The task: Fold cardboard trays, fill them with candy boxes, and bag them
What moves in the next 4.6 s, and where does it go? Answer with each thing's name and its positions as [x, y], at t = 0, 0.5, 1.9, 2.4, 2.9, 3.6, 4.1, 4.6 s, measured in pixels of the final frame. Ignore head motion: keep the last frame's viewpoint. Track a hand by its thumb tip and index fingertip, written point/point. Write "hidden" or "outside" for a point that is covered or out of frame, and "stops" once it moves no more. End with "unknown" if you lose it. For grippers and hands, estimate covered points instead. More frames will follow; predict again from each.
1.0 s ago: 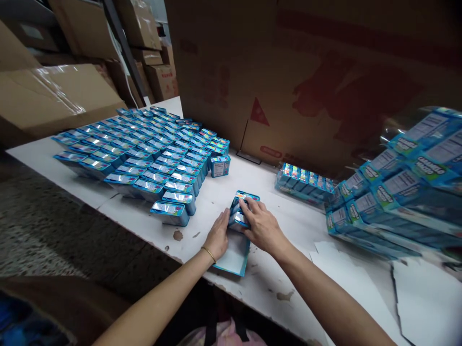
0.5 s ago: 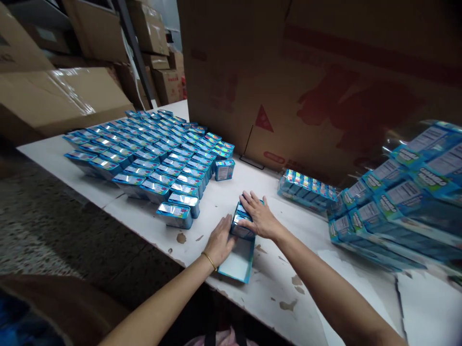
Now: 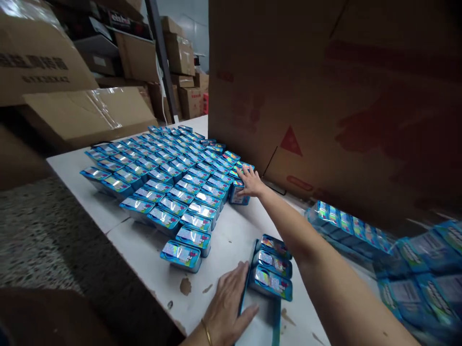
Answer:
blue and white cardboard tray: [263, 309] [263, 309] [263, 309] [263, 309] [263, 336] [268, 335] [268, 323] [266, 317]
pair of blue candy boxes: hidden hidden outside outside outside [285, 327] stops
single blue candy box: hidden hidden [360, 341] outside outside outside outside outside
left hand: [253, 307]/[248, 266] [254, 308]/[251, 268] outside/[324, 327] outside/[332, 341] outside/[249, 322] outside/[261, 308] outside/[254, 333] outside
right hand: [236, 197]/[237, 170] [237, 193]/[236, 173] outside outside outside outside/[350, 311] outside outside

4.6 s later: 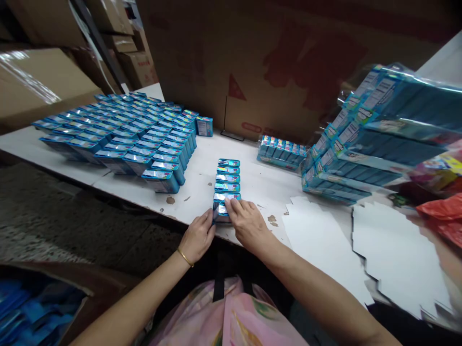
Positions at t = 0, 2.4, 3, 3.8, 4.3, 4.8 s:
blue and white cardboard tray: [226, 207] [228, 197] stops
clear plastic bag: hidden outside [280, 211] [248, 230] [258, 247] [261, 251]
left hand: [213, 226]/[217, 211] [294, 216]/[285, 212] [268, 191]/[262, 193] [237, 223]/[231, 205] [241, 224]/[241, 202] [239, 215]/[244, 206]
right hand: [235, 217]/[224, 199] outside/[458, 241] [278, 223]/[283, 206] [233, 217]/[250, 219] [236, 217]/[247, 219] [255, 220]/[253, 230]

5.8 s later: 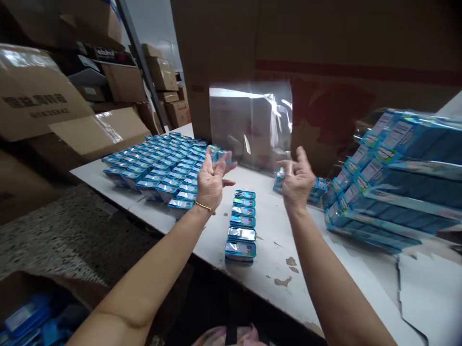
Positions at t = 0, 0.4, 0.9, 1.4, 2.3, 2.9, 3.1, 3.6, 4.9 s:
blue and white cardboard tray: [242, 234] [242, 234] [245, 234] [244, 250] [250, 239] [248, 231] stops
three blue candy boxes: [244, 203] [244, 203] [247, 203] [248, 217] [253, 209] [251, 203] stops
pair of blue candy boxes: [243, 227] [243, 227] [247, 227] [248, 246] [253, 234] [251, 226] stops
single blue candy box: [240, 250] [240, 250] [248, 248] [248, 272] [252, 256] [251, 247] stops
clear plastic bag: [251, 127] [246, 172] [249, 178] [250, 195] [251, 195] [252, 197] [251, 193] [250, 188] [242, 216]
left hand: [226, 164]/[217, 155] [229, 181]/[232, 183] [232, 199]/[231, 198] [231, 216]/[225, 206] [236, 209]/[237, 210] [238, 207]/[238, 208] [239, 205]/[237, 206] [231, 208]/[231, 207] [223, 257]/[219, 261]
right hand: [285, 164]/[296, 151] [262, 184]/[262, 186] [260, 203]/[258, 203] [264, 223]/[264, 216] [260, 220]/[258, 218] [262, 209]/[261, 211] [262, 208]/[261, 210] [260, 212]/[256, 216] [262, 253]/[264, 259]

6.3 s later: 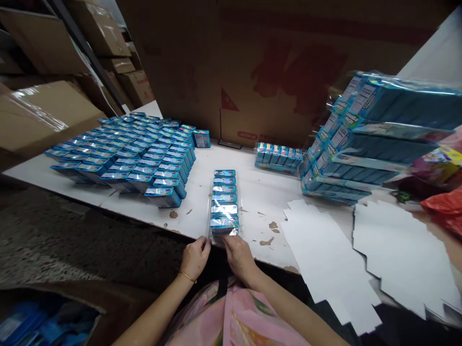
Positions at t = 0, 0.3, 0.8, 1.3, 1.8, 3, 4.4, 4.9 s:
blue and white cardboard tray: [224, 209] [224, 209] [222, 206] [223, 212] [220, 214] [279, 136] [284, 154] [284, 154]
three blue candy boxes: [224, 182] [224, 182] [227, 181] [238, 194] [233, 198] [296, 127] [297, 143] [297, 143]
pair of blue candy boxes: [224, 204] [224, 204] [215, 203] [213, 205] [207, 208] [274, 125] [277, 139] [277, 139]
single blue candy box: [224, 223] [224, 223] [208, 219] [196, 213] [189, 216] [260, 122] [263, 136] [263, 136]
clear plastic bag: [224, 207] [224, 203] [220, 203] [219, 206] [217, 207] [278, 129] [282, 143] [282, 143]
white foldable cardboard tray blank: [326, 261] [326, 261] [326, 261] [326, 261] [326, 261] [326, 261] [243, 229] [235, 214]
left hand: [210, 241]/[208, 249] [208, 248]/[213, 253] [189, 220]/[191, 222] [194, 225]/[192, 214] [189, 231]/[191, 215] [260, 113]/[255, 114] [209, 249]/[221, 237] [220, 235]/[223, 237]
right hand: [226, 241]/[219, 239] [238, 231]/[235, 240] [239, 176]/[242, 178] [251, 205]/[251, 206] [248, 210]/[251, 208] [318, 124]/[315, 124] [246, 281]/[234, 255] [249, 247]/[237, 241]

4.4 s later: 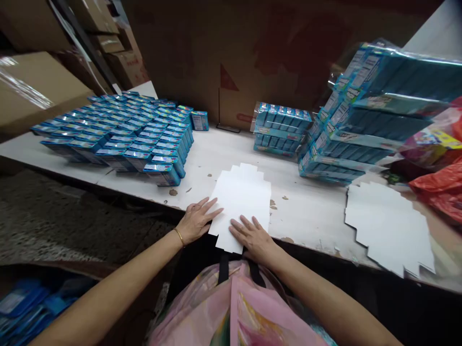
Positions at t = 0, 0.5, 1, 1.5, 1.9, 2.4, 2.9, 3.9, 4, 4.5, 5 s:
white foldable cardboard tray blank: [241, 205] [233, 191] [235, 191] [235, 188] [239, 191] [238, 190] [237, 189] [233, 179] stops
left hand: [208, 223]/[220, 211] [219, 210]/[222, 212] [228, 208]/[222, 213] [234, 209]/[231, 213] [236, 208]/[232, 213] [234, 210]/[232, 210] [236, 210]/[235, 211] [236, 207]/[233, 209] [236, 206]/[233, 209] [236, 204]/[237, 198] [235, 214]/[237, 213]
right hand: [244, 250]/[233, 227] [247, 220]/[235, 215] [258, 211]/[252, 211] [246, 210]/[244, 214] [247, 237]/[241, 213] [257, 211]/[252, 211] [249, 208]/[250, 212] [246, 202]/[239, 197] [250, 198]/[247, 185] [252, 201]/[256, 186] [248, 200]/[254, 186]

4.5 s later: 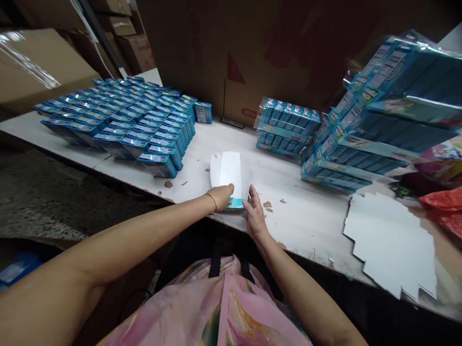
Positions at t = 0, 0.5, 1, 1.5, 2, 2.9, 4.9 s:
white foldable cardboard tray blank: [230, 178] [231, 179] [233, 183] [226, 201] [224, 232] [224, 229] [232, 192]
left hand: [230, 203]/[232, 197] [227, 213]/[230, 213] [230, 202]/[224, 198] [216, 176]/[220, 170] [222, 194]/[222, 196] [220, 191]/[218, 189] [224, 222]/[230, 202]
right hand: [246, 202]/[252, 186] [242, 201]/[250, 187] [256, 178]/[263, 168] [247, 184]/[244, 179] [237, 194]/[236, 199] [236, 192]/[235, 182] [258, 191]/[258, 188]

